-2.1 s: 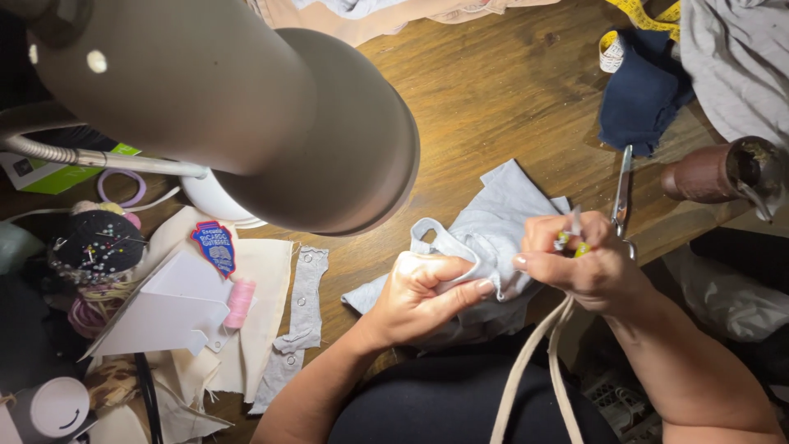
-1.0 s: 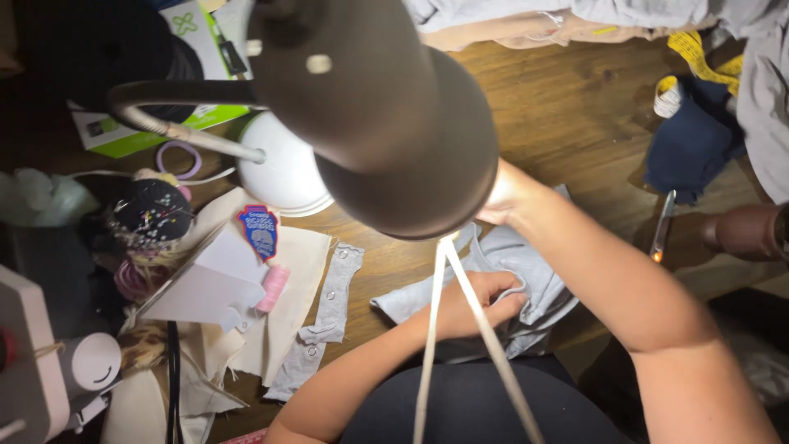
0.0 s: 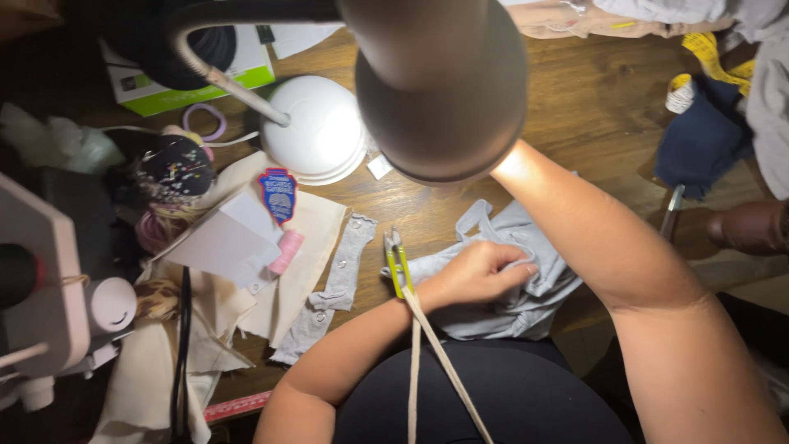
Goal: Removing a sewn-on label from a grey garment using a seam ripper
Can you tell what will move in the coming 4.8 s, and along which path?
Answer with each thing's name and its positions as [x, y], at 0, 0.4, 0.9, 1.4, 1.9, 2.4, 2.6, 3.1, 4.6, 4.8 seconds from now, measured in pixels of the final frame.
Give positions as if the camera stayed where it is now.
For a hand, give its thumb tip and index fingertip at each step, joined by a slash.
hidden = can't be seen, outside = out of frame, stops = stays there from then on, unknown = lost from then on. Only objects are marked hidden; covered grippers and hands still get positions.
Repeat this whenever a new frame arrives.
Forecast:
grey garment: [512, 271] [532, 260] [543, 261] [551, 253] [549, 253] [545, 253] [544, 252] [545, 250] [564, 241] [561, 244]
left hand: [532, 270]/[529, 276] [524, 241]/[500, 270] [522, 252]/[520, 271] [533, 265]/[527, 290] [548, 279]/[546, 282] [552, 282]/[550, 275] [554, 291]/[550, 283] [552, 300]/[561, 283] [538, 279]/[542, 243] [536, 279]/[538, 239]
right hand: [456, 203]/[459, 180] [514, 270]/[541, 236] [573, 264]/[566, 265] [553, 263]/[561, 253] [572, 258]/[570, 270] [583, 259]/[579, 277] [577, 266]/[575, 283] [595, 275]/[579, 240] [566, 271]/[570, 270] [565, 266]/[564, 265]

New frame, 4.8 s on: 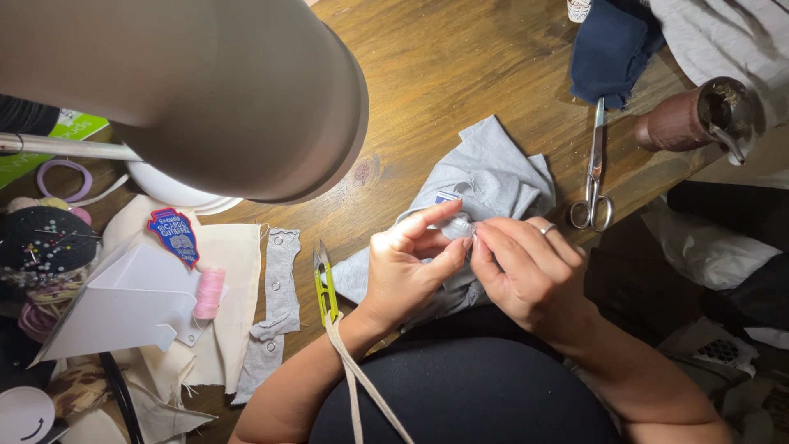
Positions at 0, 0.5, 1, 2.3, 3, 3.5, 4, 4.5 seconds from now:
grey garment: [475, 203] [471, 211] [467, 207] [469, 212] [470, 232] [472, 210] [474, 208] [463, 214]
yellow-green thread snips: [324, 281] [324, 281] [324, 281] [324, 281] [324, 281] [324, 281] [411, 268] [502, 255]
left hand: [464, 244]/[456, 202] [466, 240]/[454, 197] [465, 236]/[473, 222] [465, 238]/[465, 198] [469, 236]/[455, 205] [454, 223]/[433, 183] [462, 229]/[444, 190] [466, 234]/[446, 181]
right hand: [479, 230]/[477, 229] [486, 239]/[495, 234] [489, 242]/[488, 250] [549, 252]/[538, 253] [358, 150]/[323, 128] [346, 365]/[366, 332] [337, 307]/[347, 293] [504, 258]/[490, 250]

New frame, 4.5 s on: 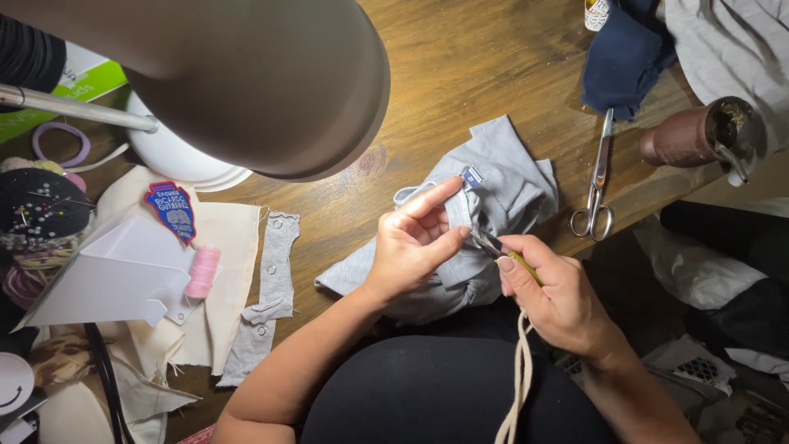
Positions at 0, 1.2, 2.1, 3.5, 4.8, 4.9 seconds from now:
yellow-green thread snips: [508, 255] [500, 260] [503, 274] [510, 278] stops
left hand: [472, 232]/[457, 177] [482, 241]/[471, 189] [484, 247]/[480, 191] [478, 238]/[472, 194] [487, 253]/[475, 194] [487, 253]/[476, 196]
right hand: [509, 259]/[495, 250] [521, 249]/[478, 263] [504, 254]/[487, 281] [516, 261]/[499, 293] [522, 258]/[500, 293] [522, 260]/[501, 294]

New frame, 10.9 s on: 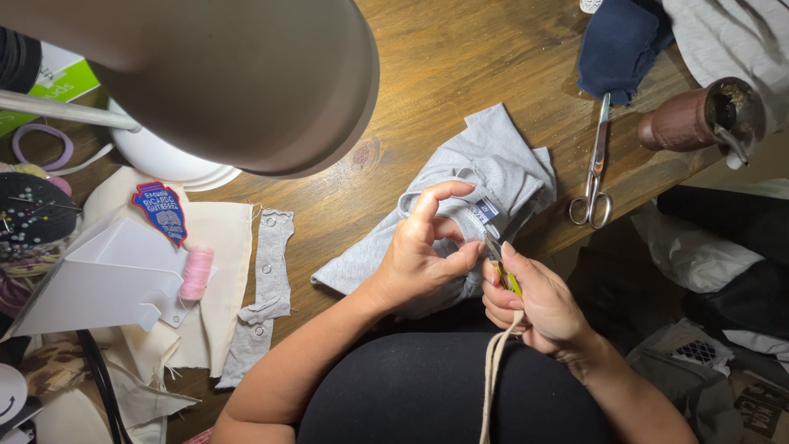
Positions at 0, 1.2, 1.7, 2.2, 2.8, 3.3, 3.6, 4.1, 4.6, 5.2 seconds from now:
left hand: [480, 247]/[470, 182] [476, 248]/[466, 183] [481, 247]/[471, 176] [482, 251]/[474, 177] [482, 249]/[477, 177] [476, 237]/[463, 178] [479, 239]/[463, 181] [481, 239]/[468, 177] [482, 246]/[473, 188] [479, 247]/[473, 205]

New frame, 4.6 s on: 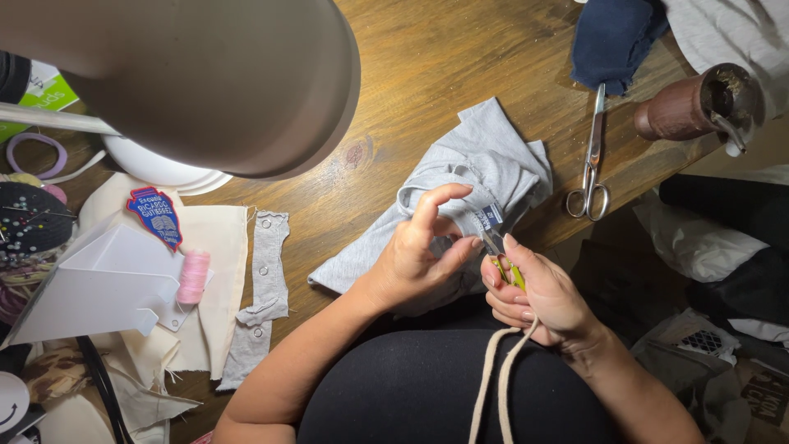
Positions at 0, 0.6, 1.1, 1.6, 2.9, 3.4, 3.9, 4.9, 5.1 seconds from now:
grey garment: [464, 202] [466, 194] [468, 194] [468, 193] [463, 199] [461, 208] [458, 211] [446, 207] [448, 209]
yellow-green thread snips: [503, 261] [499, 261] [508, 265] [504, 265] [511, 263] [515, 259] [505, 242] [500, 204] [500, 223]
left hand: [475, 243]/[464, 185] [473, 244]/[465, 202] [473, 246]/[467, 207] [470, 243]/[464, 206] [463, 231]/[443, 176] [448, 210]/[455, 191] [448, 221]/[439, 172] [444, 204]/[450, 198] [438, 192]/[444, 222]
right hand: [508, 236]/[493, 281] [499, 236]/[496, 283] [509, 238]/[504, 287] [505, 238]/[498, 287] [517, 242]/[493, 286] [486, 253]/[489, 251] [456, 238]/[494, 221] [464, 206]/[484, 196] [478, 221]/[490, 230]

